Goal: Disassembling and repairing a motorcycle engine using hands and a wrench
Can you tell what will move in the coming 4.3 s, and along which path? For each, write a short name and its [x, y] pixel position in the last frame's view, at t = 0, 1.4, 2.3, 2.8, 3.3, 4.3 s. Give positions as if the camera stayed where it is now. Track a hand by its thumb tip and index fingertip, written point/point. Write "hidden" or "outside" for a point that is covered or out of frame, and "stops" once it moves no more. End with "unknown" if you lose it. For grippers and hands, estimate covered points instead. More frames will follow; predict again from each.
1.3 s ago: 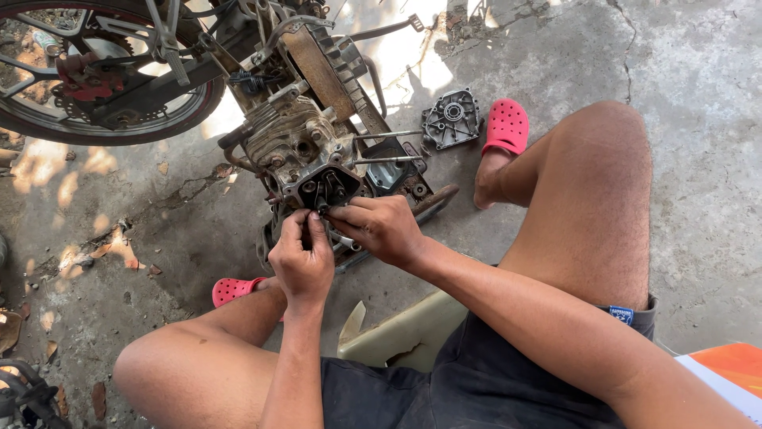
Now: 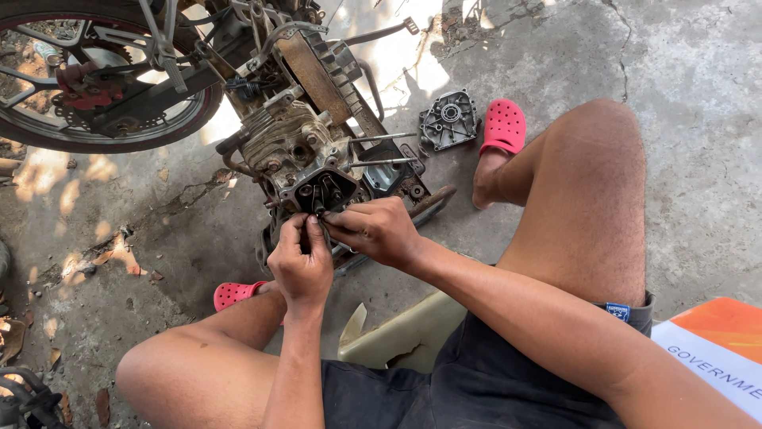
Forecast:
right hand: [327, 223]/[332, 226] [327, 219]/[327, 216] [329, 216]/[330, 214] [326, 231]/[338, 229] [325, 221]/[338, 223] [331, 212]/[330, 210]

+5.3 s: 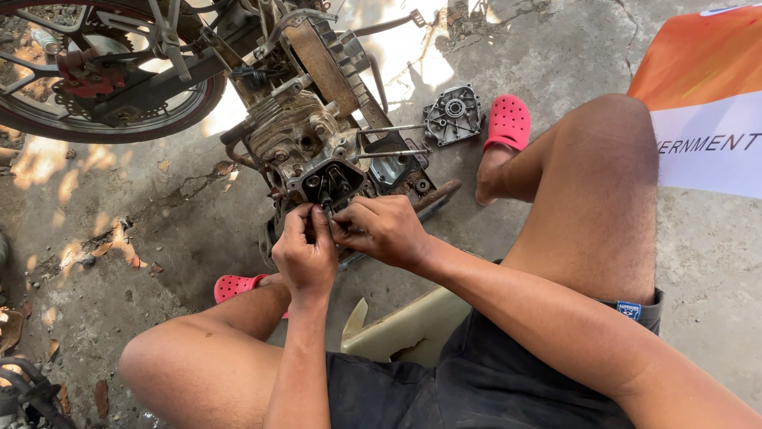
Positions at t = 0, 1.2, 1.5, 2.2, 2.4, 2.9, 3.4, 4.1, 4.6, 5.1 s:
right hand: [332, 221]/[337, 220] [329, 214]/[342, 218] [331, 214]/[343, 217] [331, 217]/[352, 218] [329, 216]/[351, 219] [333, 209]/[337, 208] [329, 216]/[337, 214] [325, 214]/[339, 216] [327, 218]/[339, 218] [328, 224]/[345, 224]

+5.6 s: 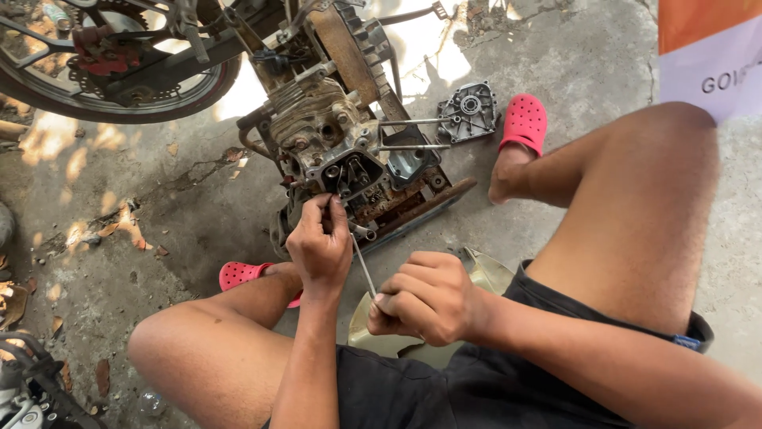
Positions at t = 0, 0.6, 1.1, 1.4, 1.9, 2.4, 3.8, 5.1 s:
thin metal push rod: [363, 265] [372, 198] [370, 192] [364, 202] [330, 240] [349, 251] [374, 233] hidden
dark greasy rag: [283, 229] [283, 229] [283, 229] [283, 229] [306, 220] [304, 224] [293, 223] [293, 223]
left hand: [329, 197]/[333, 200] [330, 210]/[350, 204] [380, 219]/[393, 221] [376, 232]/[377, 219] [301, 240]/[302, 245] [283, 234]/[286, 232] [355, 207]/[367, 205] [342, 195]/[360, 209]
right hand: [370, 293]/[389, 309] [421, 220]/[425, 229] [375, 235]/[374, 244] [380, 237]/[373, 241] [358, 251]/[367, 261] [388, 256]/[406, 274] [386, 252]/[402, 258] [361, 199]/[373, 207]

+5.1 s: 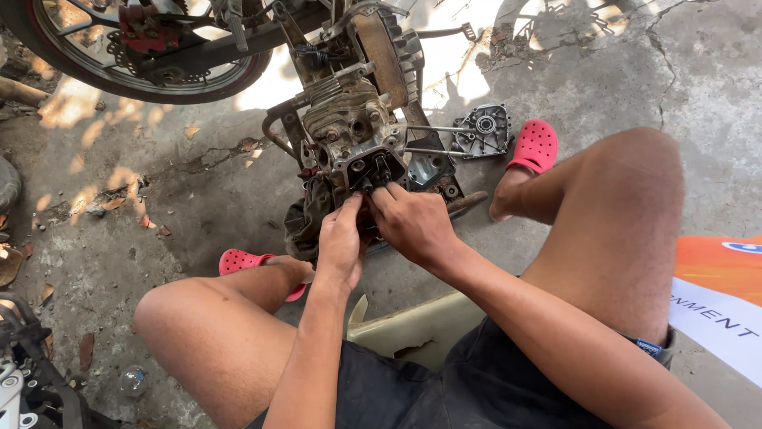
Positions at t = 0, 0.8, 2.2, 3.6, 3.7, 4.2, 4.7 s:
left hand: [357, 191]/[372, 208] [340, 202]/[360, 228] [346, 208]/[347, 202] [341, 204]/[341, 196] [339, 203]/[340, 194] [346, 203]/[328, 198] [355, 196]/[314, 163]

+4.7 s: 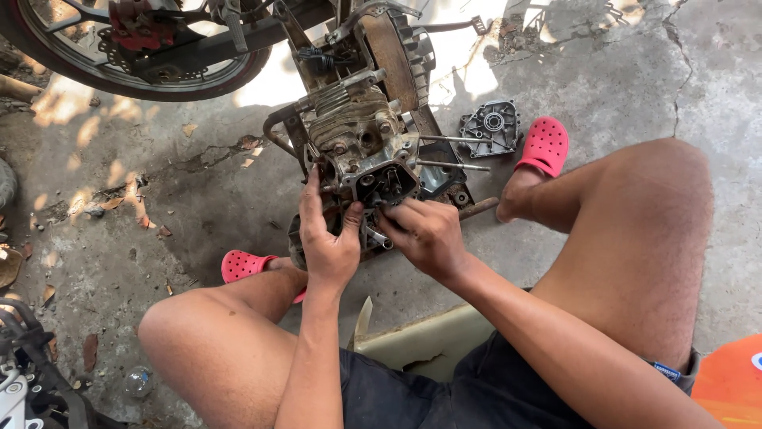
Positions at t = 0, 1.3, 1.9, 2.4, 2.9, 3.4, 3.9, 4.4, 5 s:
right hand: [378, 213]/[389, 221] [392, 221]/[399, 233] [384, 207]/[395, 218] [375, 204]/[390, 212] [376, 199]/[381, 219] [383, 204]/[381, 218] [377, 198]/[377, 214] [386, 203]/[388, 221] [385, 199]/[388, 215]

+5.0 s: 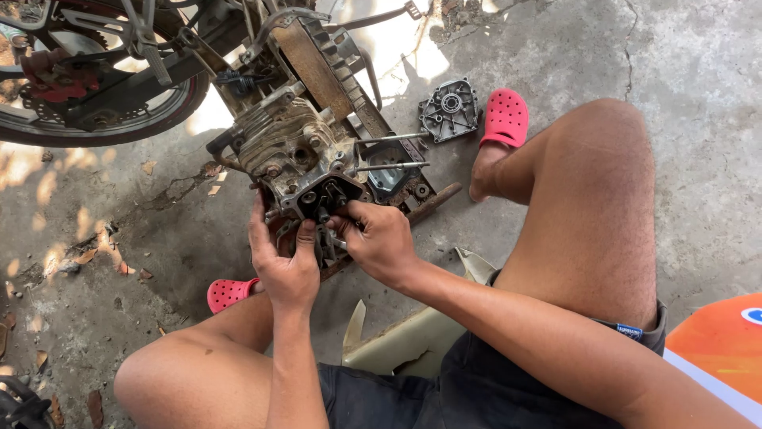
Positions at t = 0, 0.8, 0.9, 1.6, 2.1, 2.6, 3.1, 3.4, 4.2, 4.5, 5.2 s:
thin metal push rod: hidden hidden hidden [346, 250] [344, 253] [350, 255] [354, 252] [351, 251] [362, 230] [362, 240] [350, 233]
left hand: [311, 217]/[259, 194] [321, 219]/[283, 200] [323, 219]/[283, 200] [314, 231]/[284, 225] [341, 246]/[348, 255] [355, 244]/[361, 254] [356, 245]/[363, 256] [354, 243]/[359, 257] [356, 251]/[368, 255] [358, 251]/[362, 251] [340, 228]/[344, 223]
right hand: [336, 214]/[342, 230] [333, 213]/[366, 205] [332, 211]/[363, 203] [349, 275]/[368, 278] [384, 216]/[380, 186] [351, 195]/[362, 182] [364, 212]/[370, 189] [362, 202]/[371, 193] [372, 221]/[371, 204] [382, 238]/[376, 236] [367, 272]/[389, 289]

